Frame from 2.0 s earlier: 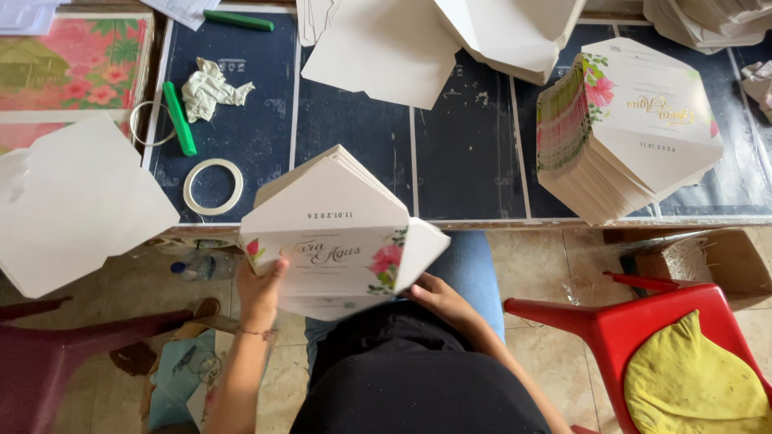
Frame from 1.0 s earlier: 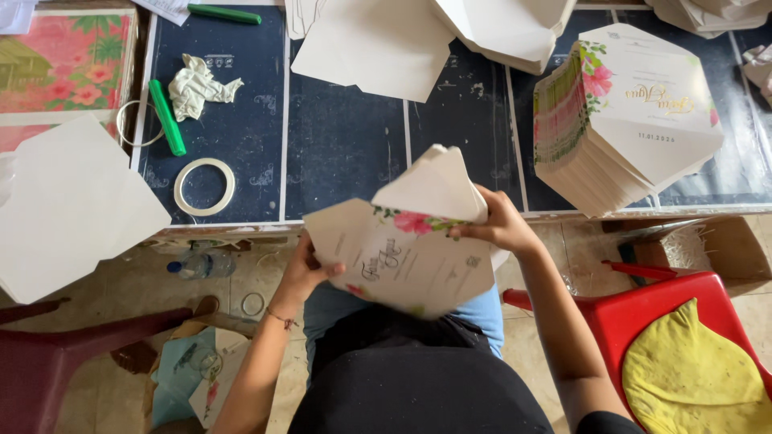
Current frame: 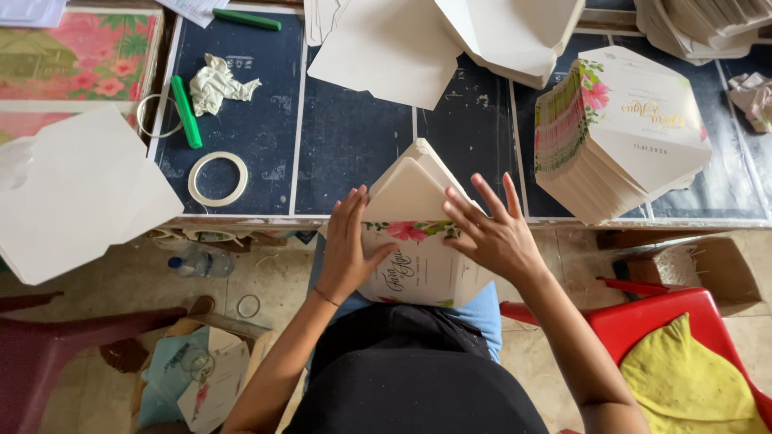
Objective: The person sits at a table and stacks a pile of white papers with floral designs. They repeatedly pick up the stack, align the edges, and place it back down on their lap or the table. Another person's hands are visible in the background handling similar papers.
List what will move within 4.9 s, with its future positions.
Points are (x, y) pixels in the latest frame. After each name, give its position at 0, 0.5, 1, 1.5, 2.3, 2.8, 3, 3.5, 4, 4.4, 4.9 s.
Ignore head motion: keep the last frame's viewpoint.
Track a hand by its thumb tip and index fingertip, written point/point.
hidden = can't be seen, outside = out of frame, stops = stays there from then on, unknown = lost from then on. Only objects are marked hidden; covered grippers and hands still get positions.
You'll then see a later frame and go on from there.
left hand: (401, 244)/(368, 195) (422, 273)/(420, 247) (430, 279)/(417, 272) (422, 278)/(437, 252) (434, 291)/(424, 280) (438, 298)/(426, 282) (438, 286)/(446, 264) (436, 291)/(450, 258) (431, 290)/(427, 284) (431, 307)/(442, 255) (427, 296)/(440, 268)
right hand: (440, 241)/(436, 200) (433, 275)/(423, 258) (444, 231)/(433, 214) (448, 241)/(444, 225) (447, 245)/(435, 227) (450, 236)/(441, 226) (451, 254)/(444, 238) (454, 240)/(445, 233) (450, 215)/(454, 182) (439, 233)/(428, 191) (450, 237)/(441, 192)

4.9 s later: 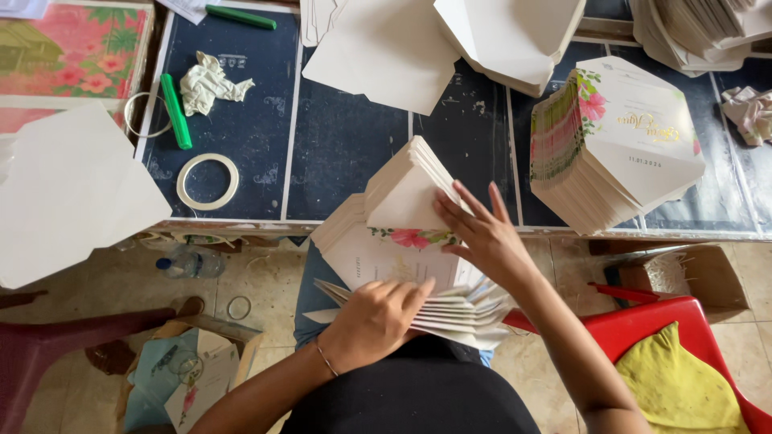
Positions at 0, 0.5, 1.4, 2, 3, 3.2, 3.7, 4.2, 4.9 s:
left hand: (418, 309)/(432, 281) (435, 331)/(422, 301) (430, 333)/(417, 303) (435, 338)/(413, 297) (431, 338)/(432, 301) (435, 336)/(433, 303) (435, 330)/(433, 253) (432, 336)/(447, 284) (437, 342)/(421, 304)
right hand: (442, 248)/(434, 203) (453, 233)/(430, 230) (435, 246)/(431, 229) (432, 260)/(423, 256) (443, 234)/(430, 226) (436, 290)/(428, 281) (440, 246)/(454, 241) (444, 260)/(434, 238) (441, 245)/(428, 209)

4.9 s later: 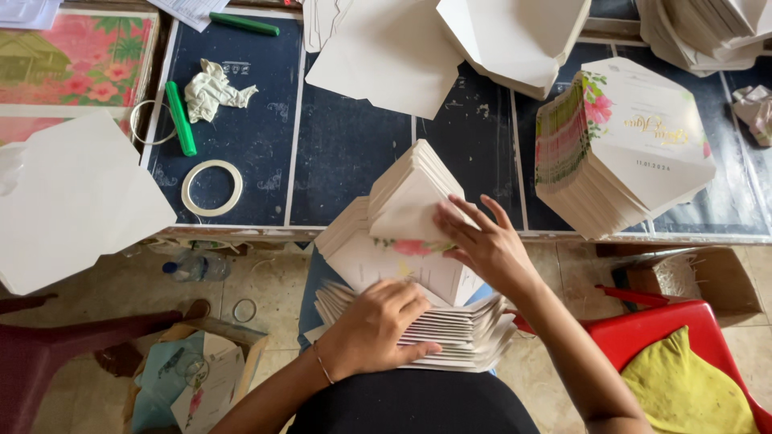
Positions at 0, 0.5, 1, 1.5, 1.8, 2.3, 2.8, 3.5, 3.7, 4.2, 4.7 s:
left hand: (443, 352)/(427, 313) (443, 352)/(438, 295) (442, 351)/(431, 300) (445, 350)/(431, 307) (444, 355)/(433, 297) (446, 357)/(435, 289) (445, 350)/(445, 285) (446, 353)/(441, 293) (447, 350)/(442, 274) (448, 359)/(441, 288) (446, 363)/(429, 322)
right hand: (447, 252)/(434, 216) (446, 246)/(435, 227) (440, 258)/(430, 241) (433, 266)/(426, 256) (447, 250)/(432, 203) (444, 249)/(435, 205) (444, 253)/(451, 267) (433, 265)/(424, 236) (442, 248)/(424, 210) (446, 251)/(432, 211) (440, 256)/(434, 209)

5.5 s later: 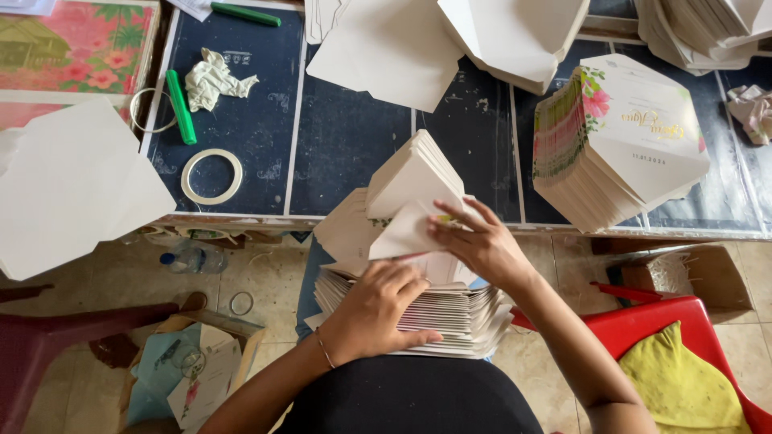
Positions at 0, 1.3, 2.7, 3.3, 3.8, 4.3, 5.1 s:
left hand: (441, 341)/(429, 281) (441, 342)/(450, 277) (442, 335)/(442, 283) (447, 329)/(436, 255) (440, 332)/(427, 280) (442, 329)/(430, 273) (443, 333)/(434, 274)
right hand: (440, 245)/(426, 229) (443, 231)/(435, 192) (439, 278)/(433, 262) (444, 225)/(457, 236) (445, 208)/(455, 214) (433, 233)/(426, 190) (442, 265)/(440, 255)

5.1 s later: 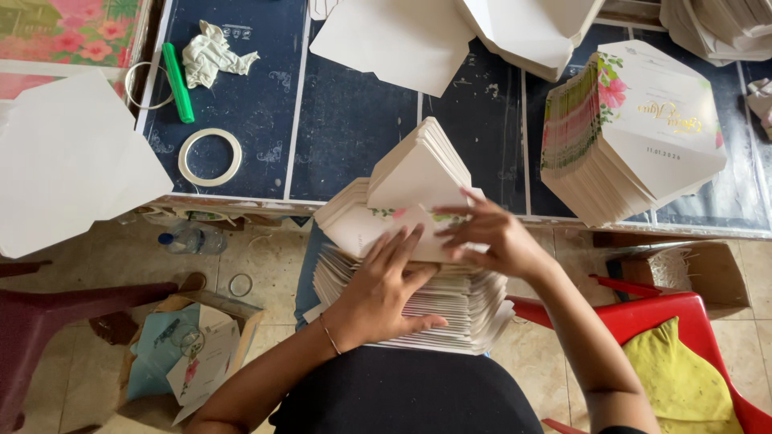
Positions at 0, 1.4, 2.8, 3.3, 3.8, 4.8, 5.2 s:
stack of white floral envelope papers: (410, 239) (411, 242) (413, 241) (427, 237) (427, 238) (421, 239) (419, 239)
left hand: (445, 328)/(437, 268) (449, 331)/(442, 248) (450, 333)/(443, 262) (465, 332)/(447, 274) (465, 329)/(455, 257) (459, 328)/(458, 248) (460, 332)/(439, 263)
right hand: (446, 259)/(444, 249) (455, 190)/(457, 195) (459, 254)/(448, 240) (464, 219)/(458, 190) (457, 221)/(453, 188) (455, 217)/(451, 185) (456, 257)/(456, 244)

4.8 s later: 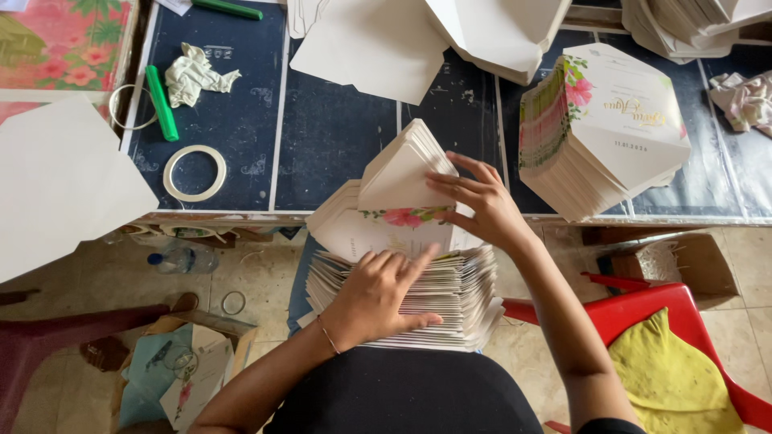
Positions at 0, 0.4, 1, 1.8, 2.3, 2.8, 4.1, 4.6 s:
left hand: (441, 324)/(436, 246) (442, 328)/(419, 262) (435, 332)/(417, 261) (439, 327)/(424, 264) (439, 328)/(429, 252) (439, 328)/(447, 255) (437, 327)/(430, 258) (437, 330)/(425, 258)
right hand: (433, 217)/(427, 186) (434, 255)/(434, 243) (436, 184)/(445, 185) (437, 263)/(420, 238) (441, 243)/(430, 221) (437, 224)/(429, 196) (436, 254)/(431, 244) (444, 243)/(435, 243)

